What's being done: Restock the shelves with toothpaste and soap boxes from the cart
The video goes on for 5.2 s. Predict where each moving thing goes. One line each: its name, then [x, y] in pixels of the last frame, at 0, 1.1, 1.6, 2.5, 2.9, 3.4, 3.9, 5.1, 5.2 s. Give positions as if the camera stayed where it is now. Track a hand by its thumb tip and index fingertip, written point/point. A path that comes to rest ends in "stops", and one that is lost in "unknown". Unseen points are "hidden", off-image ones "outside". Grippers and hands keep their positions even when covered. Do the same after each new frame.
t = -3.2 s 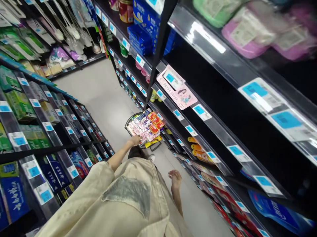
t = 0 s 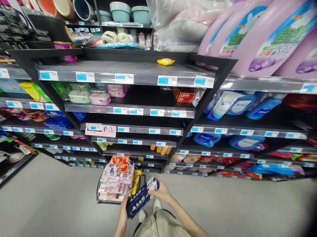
dark blue toothpaste box: [142, 197] [145, 203] [147, 202] [152, 200] [148, 203] [145, 203] [146, 202] [149, 209] [147, 210]
left hand: [135, 195]/[136, 187] [127, 204]/[128, 192] [127, 205]/[130, 196] [135, 202]/[137, 197] [130, 205]/[133, 204] [133, 204]/[131, 202] [137, 205]/[131, 198] [151, 227]/[147, 205] [155, 227]/[151, 211]
right hand: [148, 193]/[152, 186] [163, 192]/[159, 191] [167, 192]/[160, 190] [171, 192]/[163, 188] [167, 193]/[160, 189] [164, 194]/[159, 191] [165, 193]/[160, 192] [147, 221]/[150, 199] [146, 225]/[148, 200]

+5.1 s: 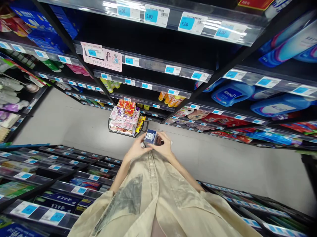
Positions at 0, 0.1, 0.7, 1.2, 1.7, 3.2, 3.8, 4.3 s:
dark blue toothpaste box: [151, 138] [150, 138] [135, 137] [134, 135] [154, 137] [154, 135] stops
left hand: [152, 148]/[150, 135] [154, 148]/[152, 139] [140, 142]/[136, 128] [129, 135]/[138, 129] [138, 136]/[141, 129] [136, 135]/[134, 132] stops
right hand: [149, 144]/[154, 132] [148, 146]/[152, 132] [152, 140]/[153, 132] [155, 137]/[149, 135] [156, 136]/[158, 135] stops

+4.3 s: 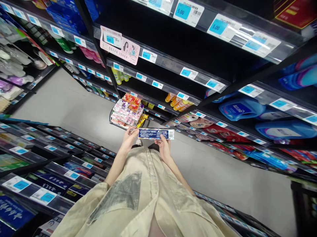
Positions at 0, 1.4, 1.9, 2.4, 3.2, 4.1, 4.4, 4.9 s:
dark blue toothpaste box: [156, 134] [137, 143] [134, 136] [134, 138] [143, 136] [138, 144] [139, 144] [142, 147]
right hand: [160, 134]/[161, 136] [146, 142]/[144, 133] [142, 139]/[138, 131] [143, 142]/[139, 134] [148, 145]/[140, 136] [141, 139]/[140, 137] unknown

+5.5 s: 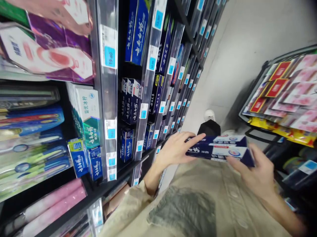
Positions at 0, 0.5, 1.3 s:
dark blue toothpaste box: [218, 149] [145, 103] [132, 104]
left hand: [200, 158]/[203, 135] [148, 117]/[131, 103] [139, 113]/[123, 106]
right hand: [224, 154]/[232, 150] [200, 139]/[198, 137] [187, 130]/[184, 129]

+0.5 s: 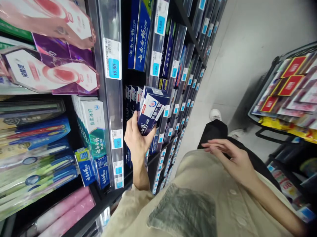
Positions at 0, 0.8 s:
dark blue toothpaste box: [150, 111] [136, 112]
left hand: [154, 125]/[136, 112] [144, 121]/[127, 115]
right hand: [210, 147]/[208, 144] [195, 138]/[192, 136]

